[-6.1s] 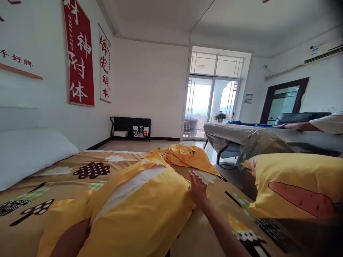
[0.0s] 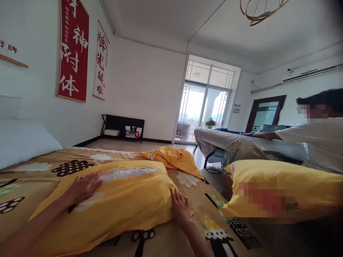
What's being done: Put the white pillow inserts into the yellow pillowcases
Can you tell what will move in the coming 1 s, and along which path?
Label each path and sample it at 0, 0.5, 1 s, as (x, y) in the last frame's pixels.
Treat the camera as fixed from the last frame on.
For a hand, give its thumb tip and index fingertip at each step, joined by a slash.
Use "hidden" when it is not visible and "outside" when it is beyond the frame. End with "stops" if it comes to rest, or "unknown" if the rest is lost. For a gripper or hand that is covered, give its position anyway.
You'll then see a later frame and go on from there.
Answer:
yellow pillowcase: (115, 200) (104, 197) (109, 234)
white pillow insert: (126, 174) (122, 184) (117, 197)
left hand: (98, 181)/(100, 173) (69, 164)/(69, 165) (82, 189)/(79, 188)
right hand: (179, 206)/(172, 189) (182, 191)/(177, 187) (206, 242)/(194, 223)

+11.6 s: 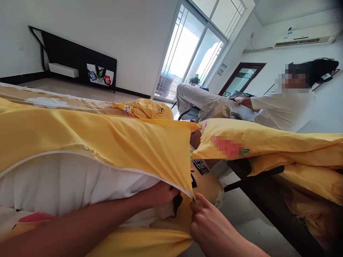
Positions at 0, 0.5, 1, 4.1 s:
yellow pillowcase: (102, 146) (102, 147) (105, 144) (110, 168)
white pillow insert: (75, 186) (75, 185) (78, 182) (109, 138)
left hand: (179, 185)/(186, 185) (174, 216)/(183, 183) (180, 190)/(186, 184) (67, 136)/(52, 147)
right hand: (194, 233)/(196, 238) (194, 234)/(197, 239) (200, 228)/(198, 230) (151, 143)/(154, 146)

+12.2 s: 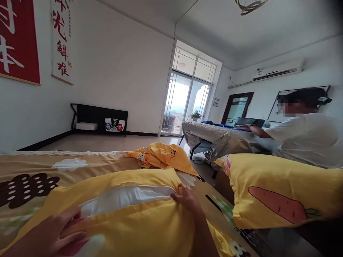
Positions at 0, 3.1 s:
yellow pillowcase: (123, 218) (127, 228)
white pillow insert: (126, 198) (119, 201)
right hand: (174, 191)/(177, 190) (168, 199)/(167, 196)

